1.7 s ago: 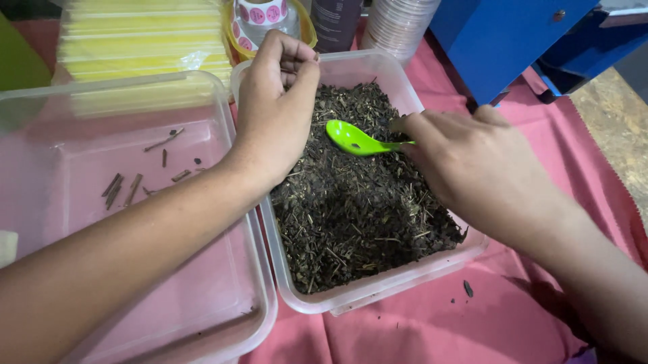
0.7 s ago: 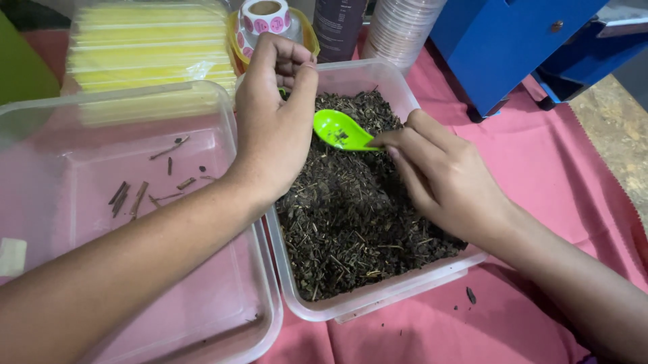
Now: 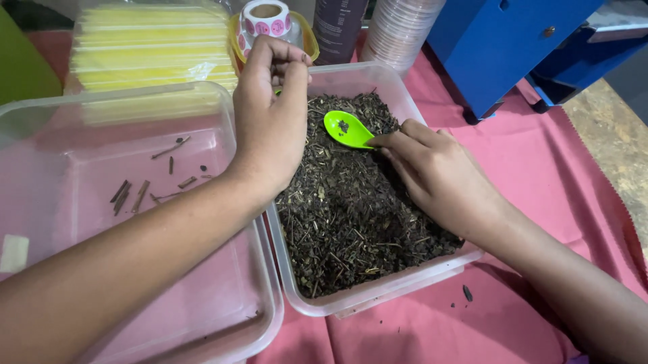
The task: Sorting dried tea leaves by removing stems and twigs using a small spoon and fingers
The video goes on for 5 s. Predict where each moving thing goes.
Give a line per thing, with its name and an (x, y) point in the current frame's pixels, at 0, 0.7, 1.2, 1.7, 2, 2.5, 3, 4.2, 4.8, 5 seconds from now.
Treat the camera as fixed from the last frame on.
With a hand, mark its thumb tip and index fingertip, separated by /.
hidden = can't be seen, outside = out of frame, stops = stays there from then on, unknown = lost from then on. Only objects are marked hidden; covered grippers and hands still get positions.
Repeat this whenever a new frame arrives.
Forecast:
green plastic spoon: (355, 134) (369, 135) (352, 162) (345, 144) (365, 119) (377, 134) stops
thin tea stem: hidden hidden hidden hidden hidden hidden (397, 141) (392, 156) (394, 149) (393, 148)
left hand: (297, 67)/(304, 64) (302, 67)/(310, 68) (303, 69)/(312, 67) (311, 70)/(318, 63) (317, 66)/(328, 65) (372, 114)/(381, 102) (394, 145)/(391, 129) (383, 158)/(389, 146) (382, 149)/(388, 133) (379, 148)/(388, 135)
right hand: (387, 154)/(372, 143) (399, 145)/(386, 147) (393, 166)/(376, 170) (397, 161)/(363, 146) (405, 146)/(379, 130) (404, 140)/(399, 120) (401, 145)/(404, 143) (400, 156)/(406, 155) (405, 149)/(404, 151) (405, 148)/(404, 150)

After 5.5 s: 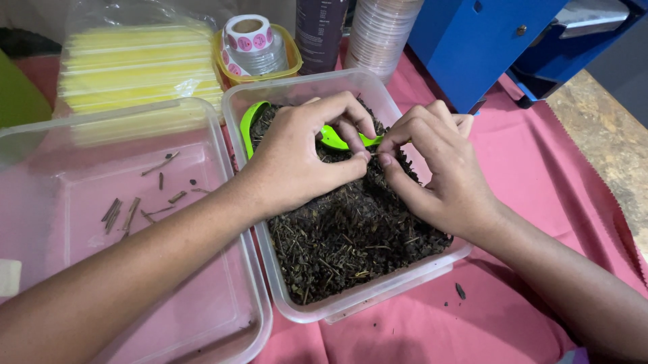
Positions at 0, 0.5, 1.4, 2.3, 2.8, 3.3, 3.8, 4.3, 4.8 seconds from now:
thin tea stem: (373, 154) (377, 149) (377, 142) (375, 143) (375, 145) (373, 147) (374, 150) (385, 148) (250, 221)
left hand: (363, 158)/(368, 140) (369, 157)/(364, 133) (369, 145)/(365, 146) (364, 142)/(362, 148) (367, 141)/(361, 152) (368, 139)/(365, 161) (368, 142)/(363, 166) (379, 155)/(367, 158) (252, 237)/(236, 236)
right hand: (384, 153)/(386, 155) (386, 150)/(392, 152) (390, 141)/(389, 147) (386, 145)/(385, 147) (383, 146)/(384, 152) (383, 152)/(385, 153) (384, 150)/(385, 154) (393, 145)/(392, 151) (259, 230)/(269, 216)

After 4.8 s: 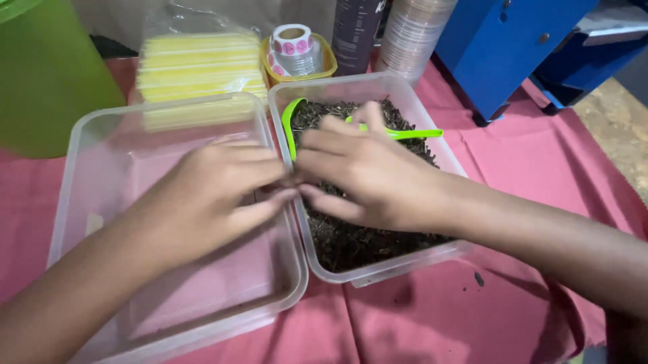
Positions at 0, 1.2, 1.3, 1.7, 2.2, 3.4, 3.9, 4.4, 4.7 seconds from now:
green plastic spoon: (387, 131) (387, 131) (387, 131) (389, 132) (391, 129) (416, 104) (408, 135) (394, 157) (410, 159)
left hand: (294, 196)/(281, 195) (181, 194)/(217, 197) (218, 190)/(243, 184) (314, 151)/(334, 142) (358, 107)/(370, 103) (346, 113)/(346, 109) (353, 119)/(353, 117) stops
right hand: (301, 190)/(309, 181) (381, 111)/(386, 110) (395, 122)/(407, 111) (412, 138)/(425, 132) (428, 132)/(427, 129) (448, 118)/(433, 97) (425, 142)/(410, 127) (421, 155)/(403, 140) (435, 148)/(438, 150)

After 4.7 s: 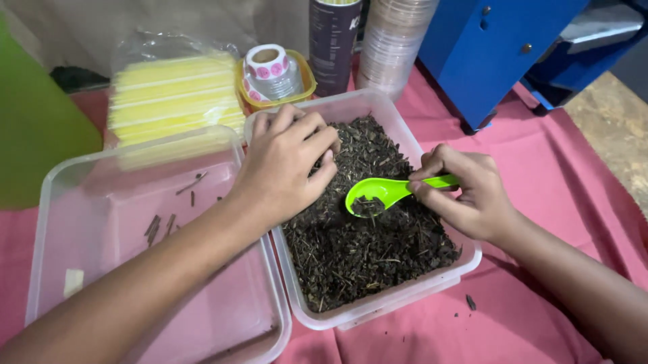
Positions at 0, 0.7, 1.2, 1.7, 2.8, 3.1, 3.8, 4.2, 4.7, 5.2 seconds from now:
green plastic spoon: (390, 191) (385, 199) (390, 148) (388, 141) (381, 191) (384, 168) (385, 166) (380, 144) (381, 147) (364, 201)
left hand: (330, 153)/(331, 149) (331, 155)/(330, 150) (327, 154)/(330, 150) (328, 155)/(331, 153) (333, 163)/(335, 165) (333, 166)/(336, 167) (335, 167)/(338, 168) (331, 166)/(336, 165) (327, 156)/(334, 148) (333, 156)/(335, 144)
right hand: (414, 181)/(418, 183) (397, 195)/(407, 191) (420, 153)/(408, 140) (418, 158)/(406, 138) (401, 182)/(394, 177) (408, 165)/(401, 159) (414, 170)/(391, 157) (422, 155)/(401, 139) (423, 156)/(401, 136) (395, 182)/(391, 185)

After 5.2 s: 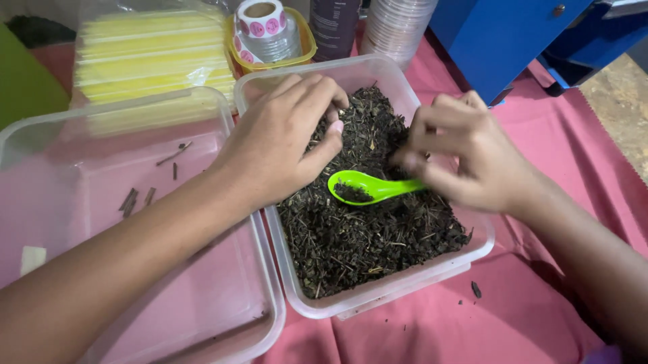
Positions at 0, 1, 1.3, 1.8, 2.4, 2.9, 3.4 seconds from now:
small brown twig: hidden hidden hidden (362, 134) (367, 147) stops
left hand: (338, 127)/(342, 111) (332, 127)/(339, 117) (332, 129)/(339, 116) (354, 150)/(348, 132) (362, 152)/(357, 140) (362, 141)/(353, 134) (365, 154)/(359, 137)
right hand: (408, 158)/(401, 163) (379, 128)/(378, 121) (383, 120)/(390, 112) (375, 135)/(376, 135) (381, 145)/(377, 145) (373, 158)/(372, 144) (380, 152)/(381, 145)

